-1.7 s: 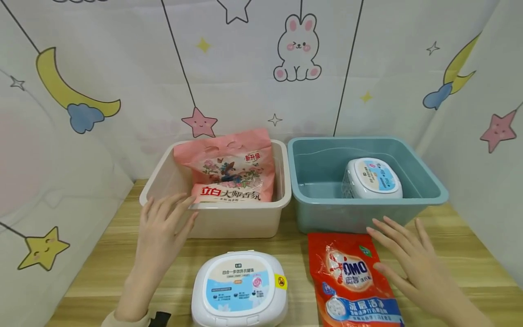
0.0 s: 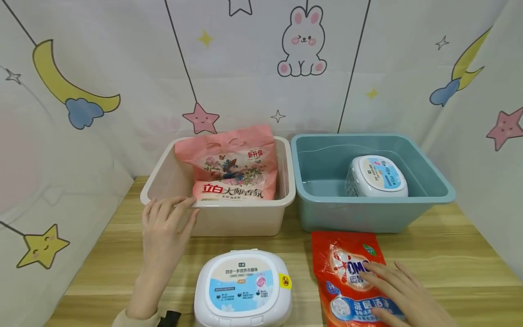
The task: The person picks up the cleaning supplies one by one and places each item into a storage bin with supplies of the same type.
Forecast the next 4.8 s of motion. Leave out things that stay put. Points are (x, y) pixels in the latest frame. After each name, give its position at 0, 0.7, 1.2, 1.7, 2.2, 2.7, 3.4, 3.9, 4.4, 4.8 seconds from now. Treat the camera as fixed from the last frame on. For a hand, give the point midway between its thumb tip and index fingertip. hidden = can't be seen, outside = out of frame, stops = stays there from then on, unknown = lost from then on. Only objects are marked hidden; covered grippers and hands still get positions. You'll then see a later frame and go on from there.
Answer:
right hand: (355, 292) (355, 311) (358, 316) (359, 319) (357, 321) (354, 321) stops

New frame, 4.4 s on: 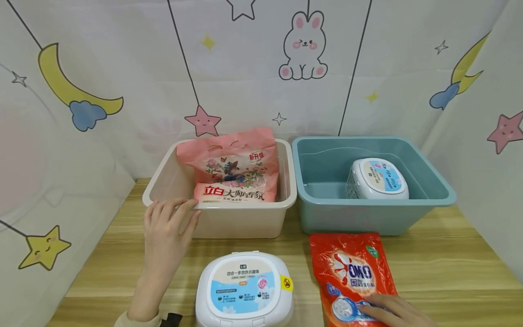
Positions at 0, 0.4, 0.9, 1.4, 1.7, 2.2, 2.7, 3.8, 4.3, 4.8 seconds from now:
right hand: outside (354, 326) (355, 326) outside outside outside outside outside outside outside

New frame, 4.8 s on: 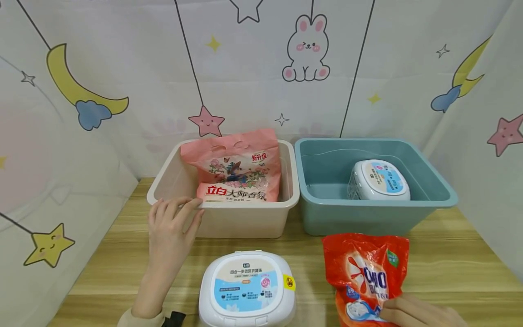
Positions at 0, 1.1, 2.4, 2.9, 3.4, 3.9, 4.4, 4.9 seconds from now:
red OMO detergent bag: (367, 286) (365, 281) (360, 264) (356, 253) (352, 242) (344, 226) (334, 212) (326, 196)
right hand: outside outside (374, 308) (368, 292) (364, 276) (355, 255) (345, 239) (335, 223)

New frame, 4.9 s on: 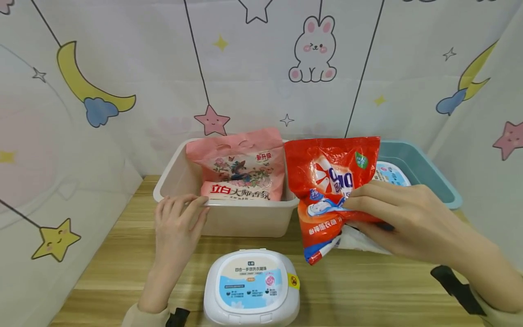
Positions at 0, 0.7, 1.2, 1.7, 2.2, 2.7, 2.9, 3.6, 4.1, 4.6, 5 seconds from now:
red OMO detergent bag: (333, 195) (317, 175) (302, 165) (288, 157) (275, 151) (267, 152) (264, 153) (259, 159) (256, 164) (256, 168) (255, 171)
right hand: (342, 222) (321, 195) (304, 182) (289, 172) (271, 160) (260, 159) (256, 160) (251, 161) (248, 167) (246, 174) (246, 179)

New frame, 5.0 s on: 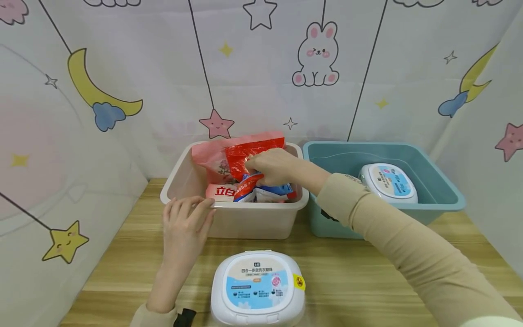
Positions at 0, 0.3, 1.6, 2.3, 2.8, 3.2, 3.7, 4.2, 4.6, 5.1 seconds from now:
left hand: (212, 206) (212, 205) (211, 206) (211, 206) (212, 206) (212, 205) (212, 207) (219, 217) (224, 229) (230, 241)
right hand: (250, 181) (250, 186) (256, 193) (260, 185) (271, 188) (281, 192) (294, 195) (306, 202) (318, 205) (334, 211)

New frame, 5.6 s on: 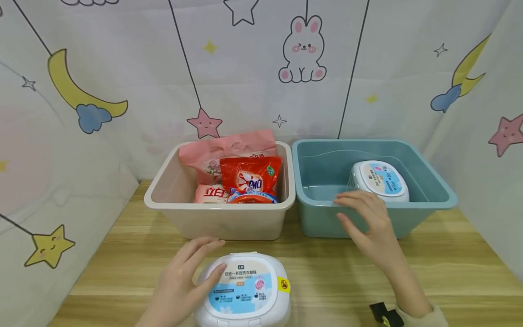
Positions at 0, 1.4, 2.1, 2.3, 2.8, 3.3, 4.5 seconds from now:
left hand: (222, 255) (238, 289) (238, 294) (239, 293) (242, 294) (243, 294) (246, 295)
right hand: (331, 209) (371, 197) (390, 201) (395, 201) (402, 205) stops

